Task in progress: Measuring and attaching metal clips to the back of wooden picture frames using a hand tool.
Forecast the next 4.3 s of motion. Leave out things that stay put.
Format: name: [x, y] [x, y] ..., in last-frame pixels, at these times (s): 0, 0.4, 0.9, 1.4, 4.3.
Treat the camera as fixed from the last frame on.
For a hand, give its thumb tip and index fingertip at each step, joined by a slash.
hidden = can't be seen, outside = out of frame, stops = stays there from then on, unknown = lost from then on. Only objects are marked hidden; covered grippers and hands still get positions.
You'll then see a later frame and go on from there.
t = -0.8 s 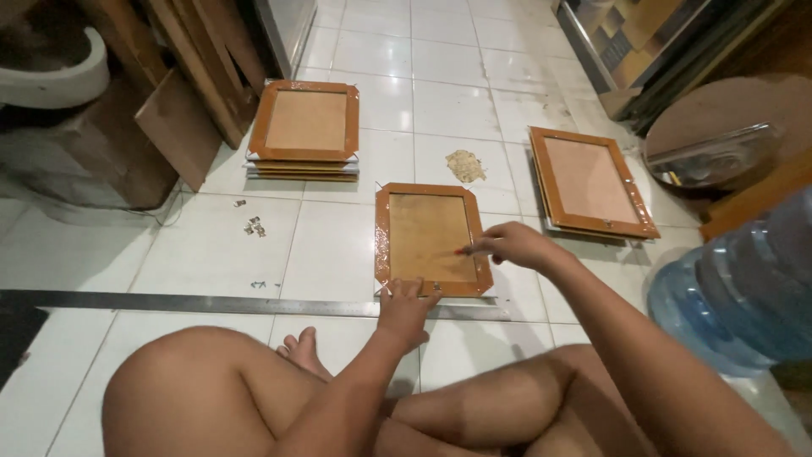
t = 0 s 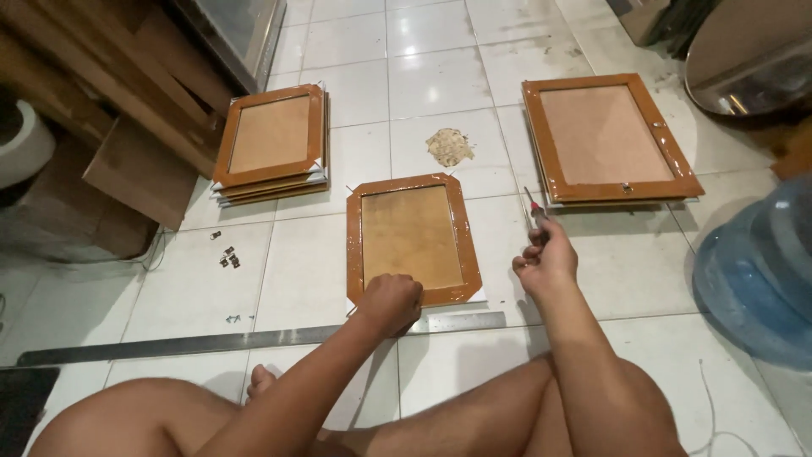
wooden picture frame: [411, 241] [411, 245] [408, 239] [389, 182] [343, 138]
small red-handled screwdriver: [537, 213] [546, 218] [539, 221] [531, 234] [516, 247]
left hand: [414, 306]/[410, 305] [416, 302]/[413, 298] [416, 289]/[413, 286] [375, 174]/[374, 173] [316, 43]/[325, 64]
right hand: [543, 221]/[541, 221] [553, 227]/[550, 227] [545, 231]/[542, 233] [535, 237]/[532, 243] [520, 259]/[517, 264]

